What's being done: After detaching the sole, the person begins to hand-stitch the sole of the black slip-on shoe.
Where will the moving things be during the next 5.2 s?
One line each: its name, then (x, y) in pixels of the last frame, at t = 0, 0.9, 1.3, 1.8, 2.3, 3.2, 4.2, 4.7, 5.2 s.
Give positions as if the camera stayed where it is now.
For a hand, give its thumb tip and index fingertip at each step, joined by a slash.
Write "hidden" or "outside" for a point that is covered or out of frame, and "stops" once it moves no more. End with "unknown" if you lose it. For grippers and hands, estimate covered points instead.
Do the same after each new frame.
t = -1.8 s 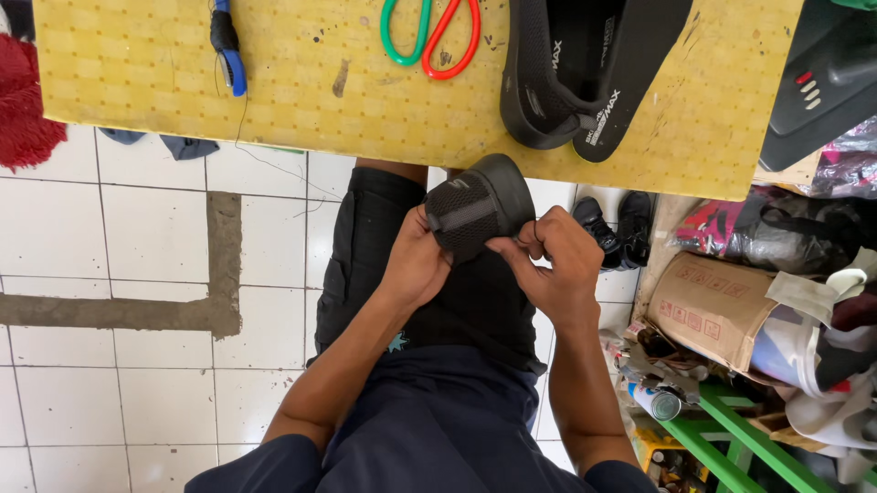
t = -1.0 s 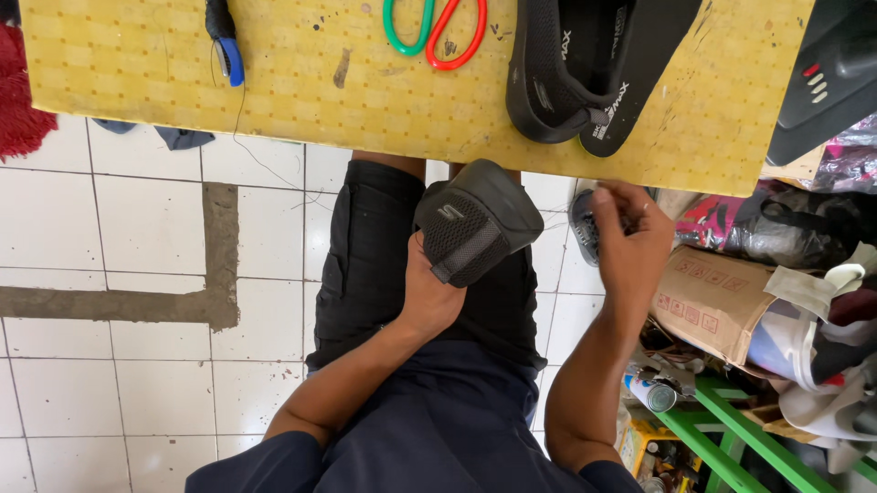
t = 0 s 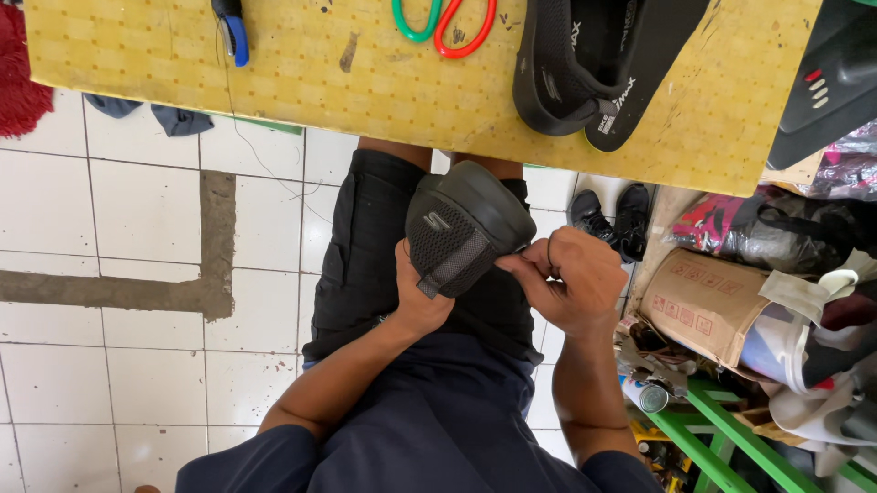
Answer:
black slip-on shoe: (469, 227) (470, 227) (468, 218) (468, 221) (467, 220) (478, 227) (494, 186) stops
stitching awl with dark handle: (555, 274) (558, 270) (554, 263) (547, 252) (547, 252) (563, 240) hidden hidden (581, 173)
left hand: (443, 261)/(448, 272) (453, 268)/(434, 267) (466, 267)/(432, 249) (428, 247)/(437, 259) (419, 247)/(432, 249) (487, 275)/(455, 255) (486, 203)/(500, 192) (503, 215)/(479, 244) (506, 211)/(490, 239)
right hand: (503, 258)/(525, 262) (497, 266)/(519, 266) (608, 253)/(608, 229) (531, 252)/(512, 243) (534, 249)/(510, 243) (541, 247)/(538, 254) (570, 203)/(562, 215) (574, 202)/(564, 224) (619, 180)/(600, 190)

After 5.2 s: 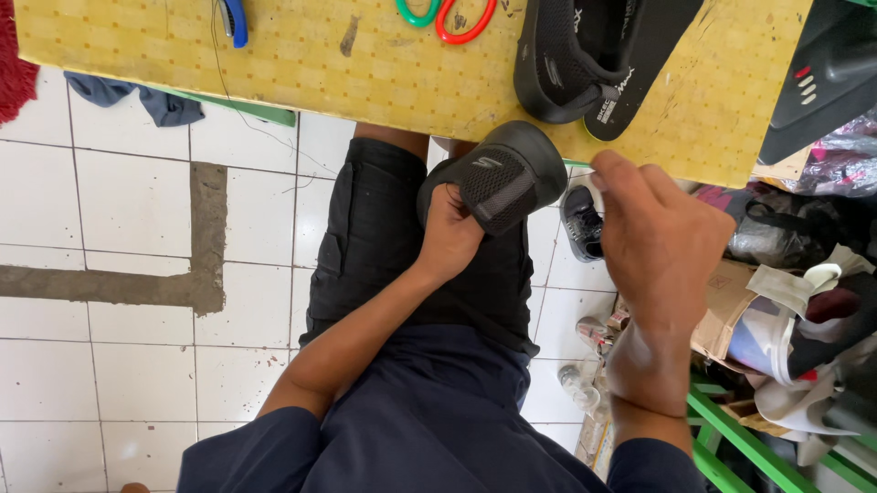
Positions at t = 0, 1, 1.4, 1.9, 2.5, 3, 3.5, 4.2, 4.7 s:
black slip-on shoe: (496, 178) (496, 179) (502, 177) (500, 173) (482, 176) (439, 166) (460, 171) (461, 171) (477, 168)
stitching awl with dark handle: (582, 164) (586, 230) (605, 233) (623, 236) hidden hidden hidden hidden hidden
left hand: (508, 203)/(492, 230) (492, 213)/(499, 203) (523, 240)/(520, 209) (491, 227)/(489, 198) (458, 214)/(455, 177) (413, 199)/(401, 155) (431, 210)/(437, 177) (428, 201)/(419, 199) (450, 187)/(463, 174)
right hand: (620, 171)/(601, 181) (560, 194)/(562, 178) (571, 182)/(563, 183) (616, 231)/(623, 238) (607, 387)/(616, 418) (652, 417)/(647, 416) (547, 241)/(550, 217) (605, 278)/(609, 278) (522, 236)/(537, 184)

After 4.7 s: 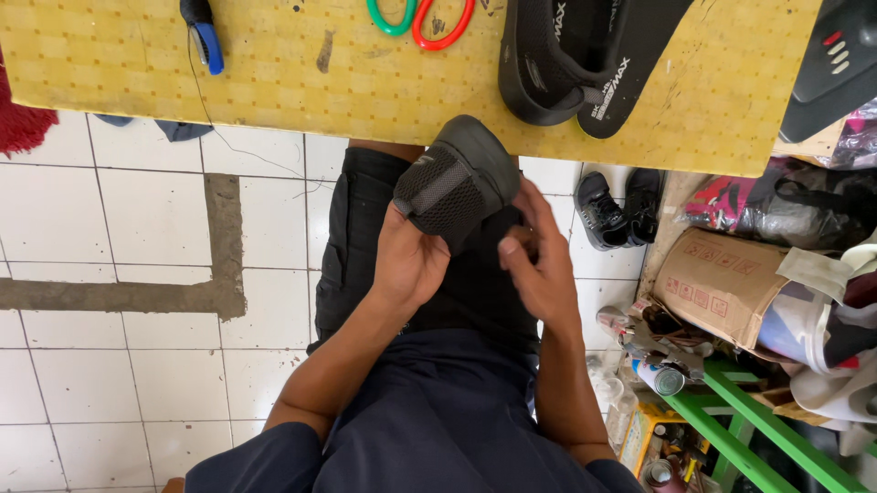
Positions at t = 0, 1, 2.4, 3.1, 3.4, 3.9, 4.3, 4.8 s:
stitching awl with dark handle: hidden hidden hidden (509, 200) (510, 199) (510, 197) (527, 188) (522, 176)
left hand: (430, 203)/(441, 190) (420, 203)/(434, 200) (474, 215)/(473, 200) (471, 205)/(471, 214) (470, 206)/(469, 215) (475, 206)/(470, 209) (479, 211)/(463, 230) (483, 209)/(468, 230)
right hand: (513, 246)/(526, 190) (464, 229)/(503, 226) (635, 191)/(648, 168) (518, 204)/(506, 198) (522, 204)/(509, 200) (527, 206)/(506, 199) (523, 203)/(510, 197) (509, 193)/(514, 203)

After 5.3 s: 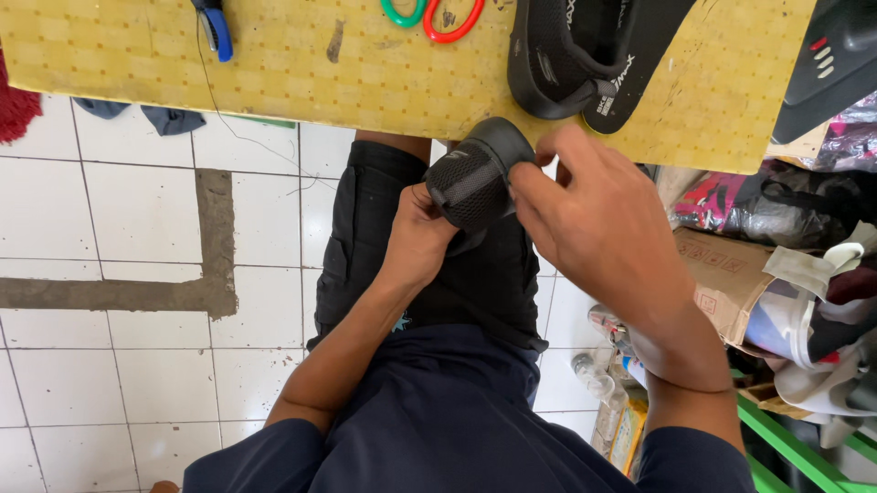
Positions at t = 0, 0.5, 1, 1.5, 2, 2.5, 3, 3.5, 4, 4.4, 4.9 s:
black slip-on shoe: (478, 174) (476, 174) (481, 174) (478, 175) (483, 177) (488, 176) (488, 173) (487, 172) (494, 173) (485, 173) (531, 185)
stitching awl with dark handle: hidden hidden hidden hidden hidden hidden hidden (591, 212) (586, 215) (604, 251) (620, 284)
left hand: (484, 210)/(485, 211) (474, 197)/(477, 179) (482, 206)/(483, 216) (489, 193)/(494, 208) (492, 181)/(494, 203) (493, 185)/(502, 192) (488, 179)/(498, 191) (491, 186)/(495, 191) (492, 190)/(497, 186) (476, 186)/(501, 182) (497, 192)/(509, 217)
right hand: (521, 185)/(543, 194) (536, 195)/(534, 207) (532, 185)/(540, 207) (536, 187)/(547, 205) (527, 186)/(540, 193) (534, 190)/(542, 205) (535, 180)/(554, 188) (567, 193)/(555, 204) (556, 201)/(552, 192) (544, 176)/(539, 177) (594, 296)/(608, 300)

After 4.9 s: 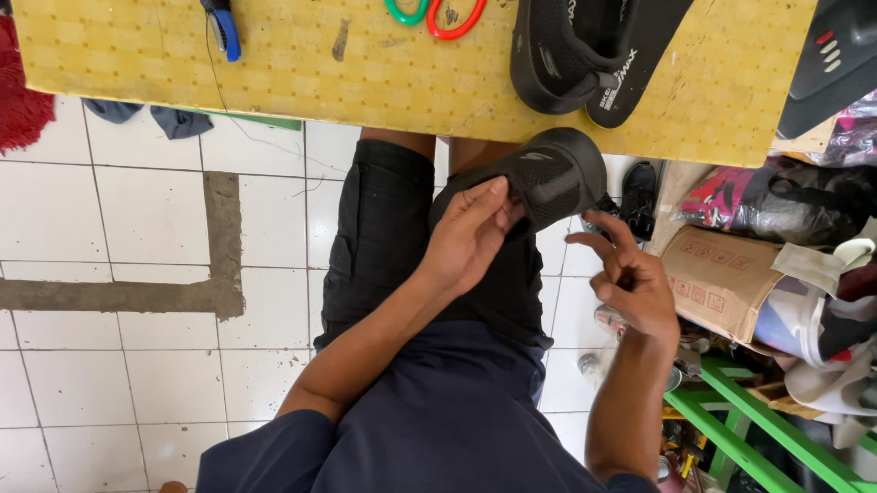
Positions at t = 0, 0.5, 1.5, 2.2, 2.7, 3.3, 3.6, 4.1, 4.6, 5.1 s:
black slip-on shoe: (537, 181) (485, 167) (465, 174) (465, 158) (464, 157) (458, 159) (461, 158) (455, 157) stops
stitching awl with dark handle: (626, 279) (605, 280) (556, 282) hidden hidden (578, 194) (553, 185) (501, 169) stops
left hand: (504, 188)/(515, 213) (406, 179)/(411, 205) (449, 210)/(471, 191) (465, 186)/(472, 209) (454, 183)/(464, 205) (451, 181)/(460, 215) (458, 187)/(466, 206) (457, 184)/(453, 208) (454, 191)/(449, 199) (457, 194)/(448, 196)
right hand: (601, 291)/(614, 296) (584, 400)/(598, 374) (493, 294)/(512, 231) (488, 200)/(512, 204) (488, 193)/(523, 220) (541, 179)/(562, 163) (605, 194)/(598, 157) (514, 175)/(501, 168) (510, 171)/(497, 171) (510, 167)/(496, 174)

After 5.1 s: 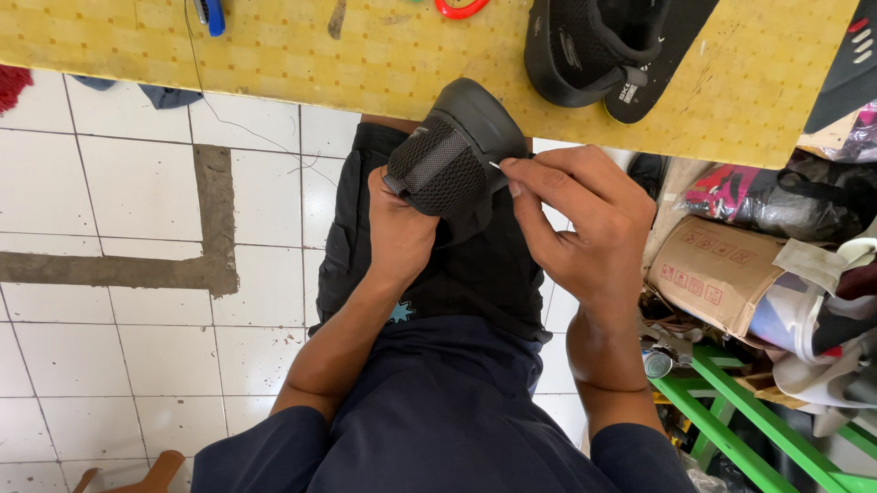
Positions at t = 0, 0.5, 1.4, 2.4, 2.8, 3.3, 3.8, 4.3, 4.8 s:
black slip-on shoe: (455, 152) (458, 150) (458, 158) (454, 171) (436, 188) (465, 139) (446, 133) stops
stitching awl with dark handle: (504, 170) (505, 160) hidden hidden hidden hidden hidden hidden (538, 116)
left hand: (458, 191)/(448, 192) (465, 186)/(440, 220) (466, 197)/(428, 232) (473, 189)/(470, 202) (445, 202)/(425, 235) (455, 161)/(435, 196) (429, 140)/(424, 172) (428, 139)/(458, 135) (426, 146)/(452, 138)
right hand: (519, 171)/(504, 180) (516, 163)/(517, 167) (510, 158)/(533, 183) (530, 205)/(522, 208) (509, 168)/(516, 190) (527, 98)/(533, 105) (549, 61)/(533, 76) (520, 94)/(509, 108) (489, 76)/(481, 51)

